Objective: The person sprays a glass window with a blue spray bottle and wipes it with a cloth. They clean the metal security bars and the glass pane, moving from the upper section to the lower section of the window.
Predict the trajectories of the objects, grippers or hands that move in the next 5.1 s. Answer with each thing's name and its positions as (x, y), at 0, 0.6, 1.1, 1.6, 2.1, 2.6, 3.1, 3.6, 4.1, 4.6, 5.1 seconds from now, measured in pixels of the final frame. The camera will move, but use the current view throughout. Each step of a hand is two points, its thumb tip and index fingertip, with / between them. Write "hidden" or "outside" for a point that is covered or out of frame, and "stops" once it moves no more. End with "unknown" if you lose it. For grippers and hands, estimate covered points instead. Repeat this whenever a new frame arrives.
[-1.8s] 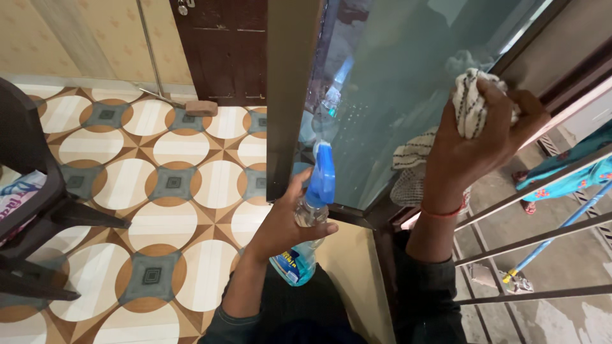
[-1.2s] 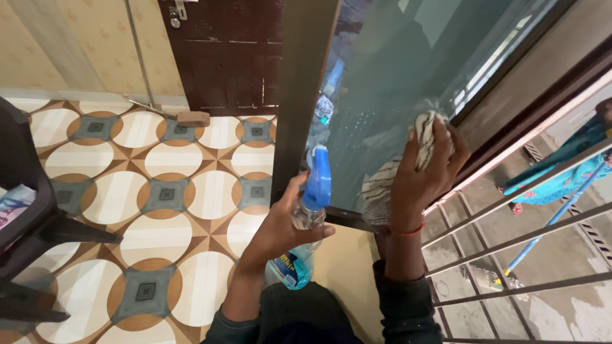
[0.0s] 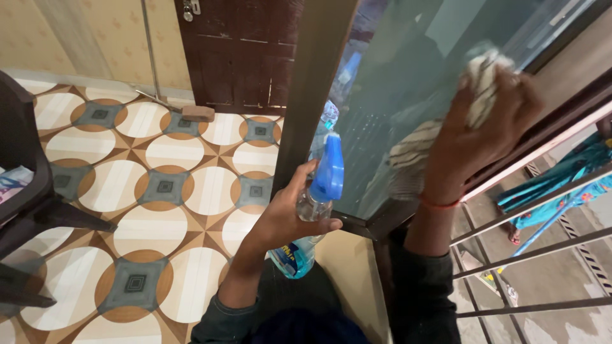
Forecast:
blue spray bottle: (312, 210) (309, 208) (307, 209) (308, 209) (300, 211) (302, 213) (303, 209) (304, 213) (297, 213) (297, 214) (296, 219)
white cloth with dark stripes: (464, 113) (407, 146) (470, 97) (394, 145) (444, 105) (403, 126) (458, 94) (391, 109) (468, 75) (382, 62) (389, 91)
left hand: (339, 227)/(321, 159) (337, 225)/(322, 161) (334, 225)/(319, 160) (336, 224)/(318, 161) (327, 227)/(312, 165) (330, 228)/(313, 167) (329, 227)/(313, 161) (332, 231)/(315, 166) (326, 231)/(307, 166) stops
right hand: (468, 77)/(496, 67) (406, 123)/(427, 109) (478, 78)/(504, 60) (391, 122)/(410, 110) (454, 78)/(470, 63) (398, 103)/(418, 87) (460, 70)/(479, 55) (384, 86)/(404, 69) (473, 54)/(497, 35) (370, 44)/(387, 6) (383, 68)/(402, 46)

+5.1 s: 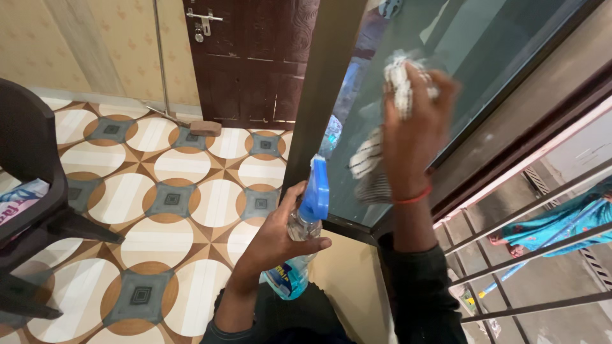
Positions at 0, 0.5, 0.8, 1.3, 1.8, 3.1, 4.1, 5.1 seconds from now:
blue spray bottle: (303, 229) (296, 228) (299, 232) (296, 236) (302, 240) (302, 241) (273, 253) (300, 251)
white cloth with dark stripes: (395, 107) (434, 87) (374, 109) (352, 147) (409, 182) (407, 201) (352, 203) (409, 201)
left hand: (330, 244)/(313, 183) (322, 244)/(304, 183) (325, 247)/(307, 186) (321, 248)/(306, 193) (327, 254)/(313, 196) (328, 258)/(308, 198) (293, 271)/(282, 211) (322, 266)/(307, 209)
right hand: (389, 85)/(408, 65) (428, 67)/(451, 45) (365, 98)/(378, 65) (348, 133)/(366, 109) (411, 160)/(438, 148) (413, 177)/(439, 166) (354, 181)/(369, 170) (418, 181)/(440, 173)

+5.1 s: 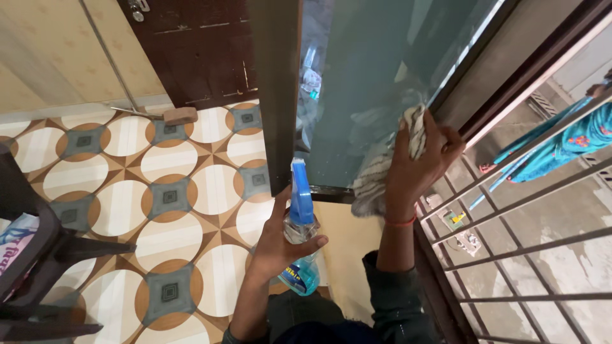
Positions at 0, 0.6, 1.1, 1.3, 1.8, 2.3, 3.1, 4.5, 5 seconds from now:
blue spray bottle: (300, 229) (319, 213) (283, 199) (281, 200) (278, 197) (277, 192) (297, 196) (330, 200) (336, 205)
white cloth with dark stripes: (400, 151) (400, 150) (396, 150) (386, 167) (374, 173) (321, 161) (358, 159) (378, 134) (378, 152)
left hand: (326, 239)/(297, 185) (345, 224)/(317, 168) (306, 215)/(290, 158) (302, 218)/(289, 159) (301, 214)/(284, 153) (300, 210)/(280, 149) (321, 212)/(296, 157) (358, 215)/(326, 153) (367, 217)/(331, 157)
right hand: (405, 127)/(425, 113) (402, 126)/(422, 114) (404, 124)/(421, 113) (397, 141)/(415, 130) (379, 151)/(399, 141) (312, 151)/(326, 138) (347, 153)/(350, 136) (364, 131)/(363, 114) (364, 146)/(367, 130)

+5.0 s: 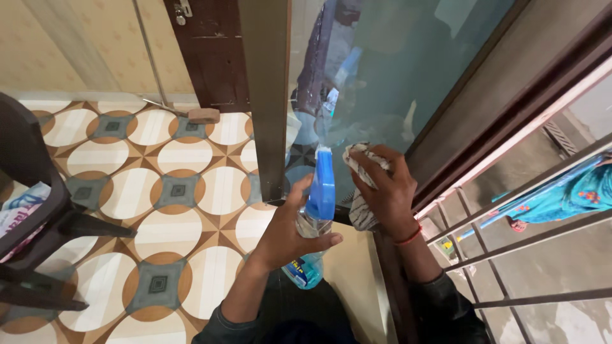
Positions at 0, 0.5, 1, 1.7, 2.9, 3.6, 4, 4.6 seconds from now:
blue spray bottle: (313, 222) (315, 223) (314, 222) (307, 218) (298, 216) (294, 216) (294, 217) (288, 216)
white cloth with dark stripes: (363, 176) (342, 139) (335, 148) (357, 134) (391, 111) (370, 120) (352, 117) (348, 109)
left hand: (340, 239)/(317, 174) (341, 244)/(318, 176) (342, 242)/(316, 176) (333, 233)/(308, 171) (325, 230)/(295, 171) (321, 232)/(291, 169) (321, 232)/(290, 169) (317, 232)/(286, 169)
right hand: (352, 168)/(354, 152) (323, 147)/(316, 120) (322, 160)/(309, 135) (343, 131)/(335, 111) (377, 101)/(385, 87) (363, 127)/(370, 96) (346, 127)/(349, 106) (353, 117)/(346, 97)

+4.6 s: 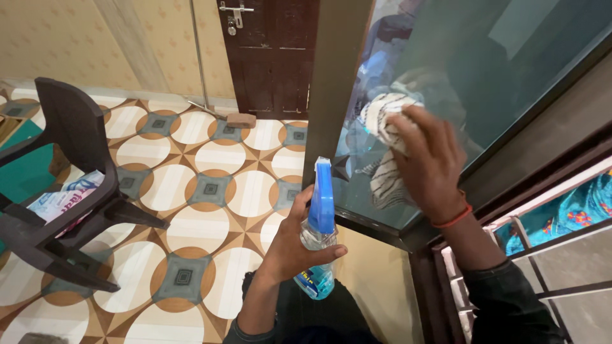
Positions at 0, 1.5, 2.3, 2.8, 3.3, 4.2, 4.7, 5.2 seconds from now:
blue spray bottle: (318, 232) (301, 231) (300, 228) (297, 229) stops
white cloth with dark stripes: (390, 134) (375, 125) (353, 139) (341, 168) (354, 136) (339, 155) (358, 97) (344, 130)
left hand: (345, 252)/(319, 185) (330, 251)/(300, 183) (326, 247)/(296, 183) (324, 244)/(296, 182) stops
right hand: (393, 141)/(391, 122) (379, 121)/(367, 114) (359, 142)/(344, 125) (343, 171)/(321, 153) (351, 139)/(344, 111) (337, 155)/(326, 130) (360, 104)/(348, 71) (343, 127)/(335, 108)

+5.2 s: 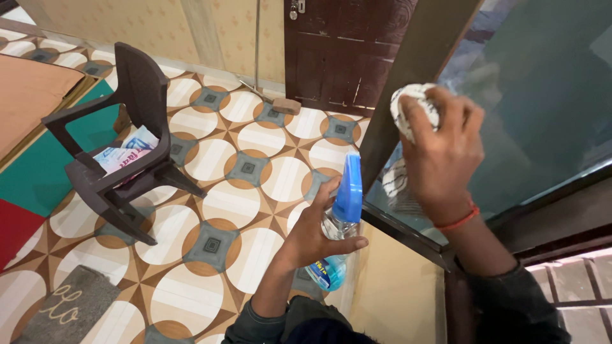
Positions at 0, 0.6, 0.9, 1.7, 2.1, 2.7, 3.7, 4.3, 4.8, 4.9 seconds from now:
blue spray bottle: (338, 225) (339, 228) (339, 227) (321, 227) (324, 237) (347, 241) (352, 238) (347, 242) stops
white cloth with dark stripes: (411, 129) (419, 121) (428, 115) (397, 156) (410, 147) (437, 99) (430, 126) (440, 118) (435, 120) (428, 134)
left hand: (365, 244)/(344, 179) (366, 246)/(347, 181) (365, 246)/(345, 179) (346, 245)/(330, 181) (351, 253)/(332, 186) (382, 255)/(341, 190) (387, 255)/(345, 187) (382, 257)/(343, 189) stops
right hand: (409, 125)/(407, 105) (416, 123)/(415, 97) (423, 116)/(426, 85) (397, 152)/(392, 127) (408, 139)/(405, 120) (432, 93)/(436, 67) (420, 130)/(427, 100) (434, 121)/(439, 93) (428, 124)/(435, 96) (420, 131)/(425, 106)

